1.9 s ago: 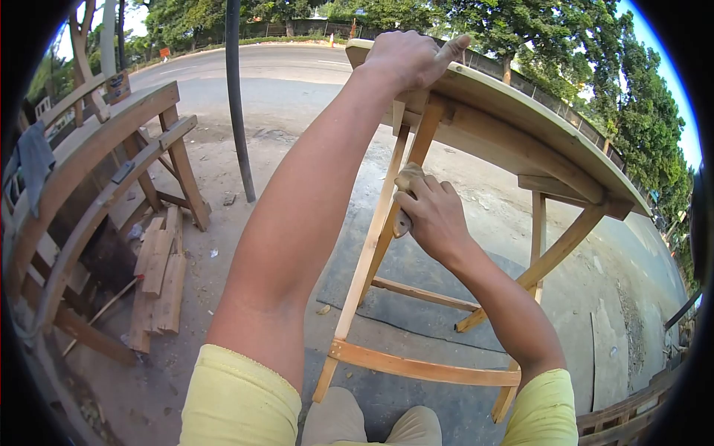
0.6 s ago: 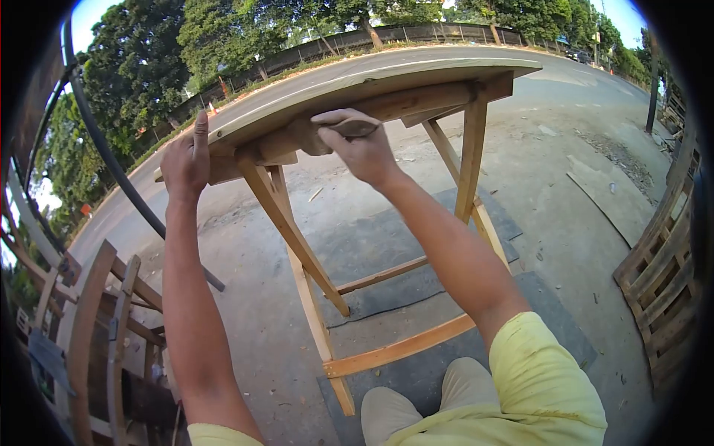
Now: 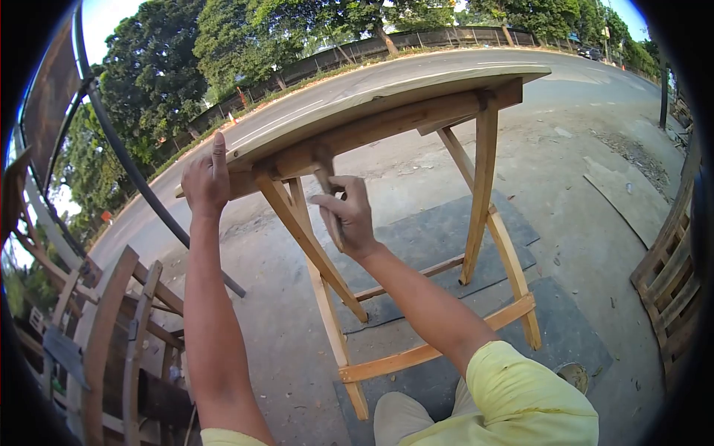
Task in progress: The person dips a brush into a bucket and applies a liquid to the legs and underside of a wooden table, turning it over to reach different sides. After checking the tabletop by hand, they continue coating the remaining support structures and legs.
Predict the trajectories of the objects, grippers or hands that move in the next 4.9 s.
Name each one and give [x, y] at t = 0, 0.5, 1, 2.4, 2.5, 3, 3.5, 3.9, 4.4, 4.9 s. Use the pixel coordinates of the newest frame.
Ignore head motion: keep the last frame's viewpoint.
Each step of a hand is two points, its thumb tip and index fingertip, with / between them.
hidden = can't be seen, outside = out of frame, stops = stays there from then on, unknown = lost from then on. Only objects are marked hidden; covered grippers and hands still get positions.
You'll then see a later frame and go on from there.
wooden-handled paintbrush: [328, 192] [506, 149] [500, 144] [338, 328] [351, 352] [349, 302] [324, 287] [338, 360] [320, 325] hidden
left hand: [220, 136]/[214, 172] [222, 136]/[218, 162] [227, 142]/[222, 156] [228, 144]/[230, 152] [227, 145]/[227, 153] [224, 146]/[225, 156] [227, 141]/[228, 153] [224, 143]/[228, 155] [222, 146]/[230, 160] [214, 154]/[224, 166]
right hand: [323, 208]/[314, 199] [501, 149]/[500, 142] [491, 142]/[489, 134] [348, 332]/[333, 333] [357, 354]/[343, 356] [335, 323]/[333, 317] [318, 297]/[309, 295] [336, 366]/[325, 368] [318, 321]/[311, 318] [318, 197]/[311, 189]

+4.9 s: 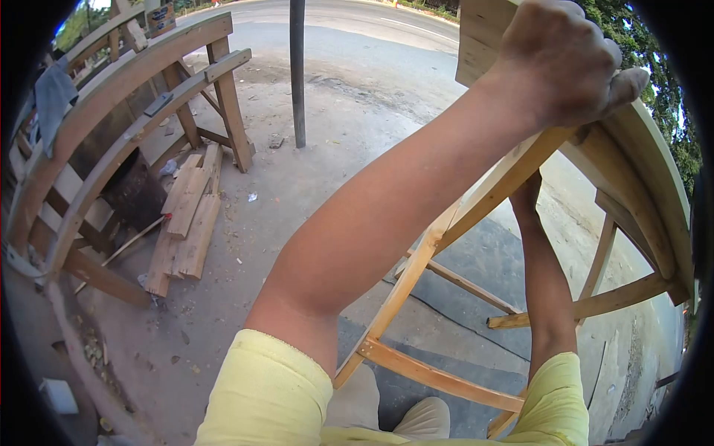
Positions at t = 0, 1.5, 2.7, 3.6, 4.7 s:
left hand: [643, 71]/[595, 69] [644, 78]/[597, 74] [630, 60]/[602, 64] [631, 58]/[602, 62] unknown
right hand: [510, 160]/[514, 147] [500, 173]/[500, 170] [400, 242]/[395, 236] [385, 270]/[370, 260] outside

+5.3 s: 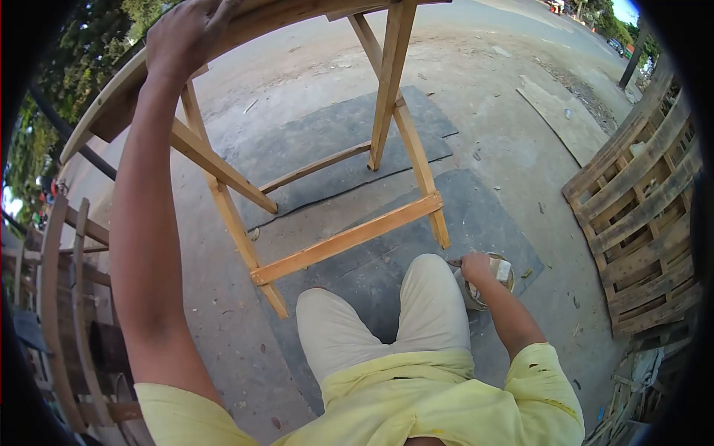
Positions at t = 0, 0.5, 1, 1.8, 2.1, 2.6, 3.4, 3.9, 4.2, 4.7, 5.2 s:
wooden-handled paintbrush: [482, 266] [474, 259] [492, 256] [520, 251] [518, 252] [534, 213] [555, 138] [491, 68] [447, 73] [418, 93] [411, 104]
small white varnish bucket: [486, 282] [486, 282] [486, 281] [486, 281] [484, 280] [489, 290] [549, 158] [484, 83] [443, 87] [417, 104] [417, 103]

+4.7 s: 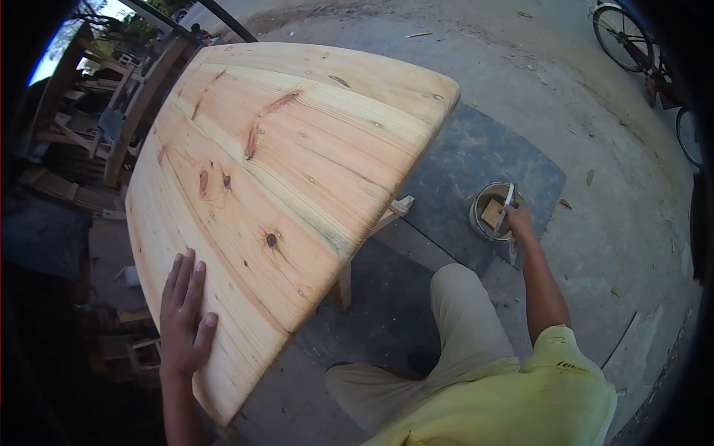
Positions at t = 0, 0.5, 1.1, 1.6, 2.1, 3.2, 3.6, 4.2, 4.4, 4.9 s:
wooden-handled paintbrush: [508, 204] [486, 205] [506, 196] [504, 198] [516, 199] [343, 214] [347, 214] [368, 223] [375, 219] [412, 207]
left hand: [216, 312]/[201, 266] [278, 347]/[235, 323] [248, 340]/[226, 323] [236, 342]/[216, 323] [176, 298]/[153, 283] [104, 203]/[88, 192] [103, 198]/[89, 186] [96, 194]/[84, 183] stops
right hand: [505, 203]/[505, 206] [474, 198]/[479, 197] [502, 198]/[505, 194] [502, 199]/[504, 194] [528, 189]/[523, 192] [344, 218]/[346, 206] [353, 218]/[354, 208] [366, 235]/[360, 226] [376, 229]/[372, 222] [407, 211]/[409, 206]

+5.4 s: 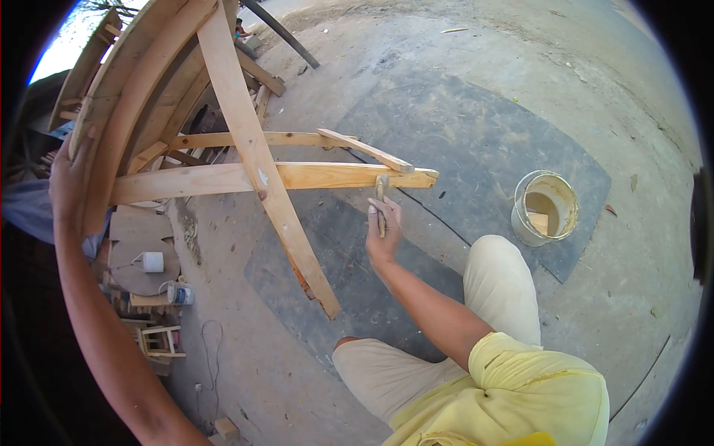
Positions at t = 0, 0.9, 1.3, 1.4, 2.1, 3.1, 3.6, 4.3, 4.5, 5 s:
wooden-handled paintbrush: [382, 203] [324, 184] [343, 243] [352, 276] [338, 223] [329, 203] [328, 133] [312, 130] [288, 28] [286, 12]
left hand: [88, 132]/[83, 126] [94, 131]/[89, 131] [94, 128]/[84, 127] [90, 130]/[81, 126] [82, 136]/[72, 135] [88, 133]/[81, 134] [91, 135]/[83, 134] [92, 137]/[89, 140] stops
right hand: [374, 208]/[374, 201] [331, 184]/[326, 176] [342, 247]/[337, 240] [350, 277]/[345, 272] [348, 215]/[340, 216] [329, 209]/[323, 201] [322, 140]/[318, 137] [303, 126]/[298, 123] [278, 29]/[273, 25] [275, 17]/[270, 7]

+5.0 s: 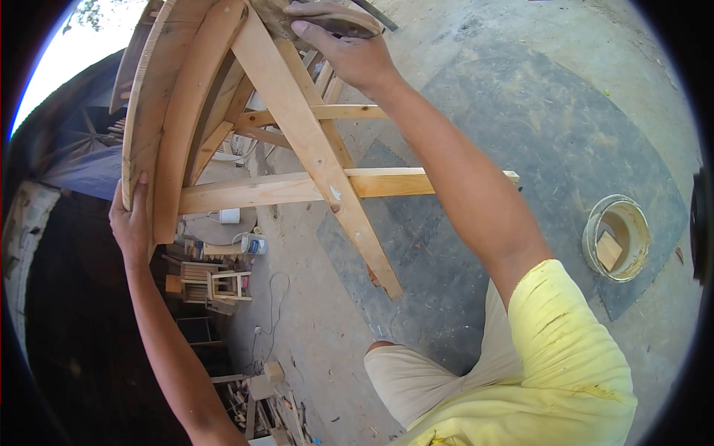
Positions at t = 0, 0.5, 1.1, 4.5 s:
wooden-handled paintbrush: [312, 17] [372, 153] [416, 204] hidden
right hand: [299, 26]/[290, 14] [365, 153]/[357, 141] [422, 207]/[418, 195] unknown

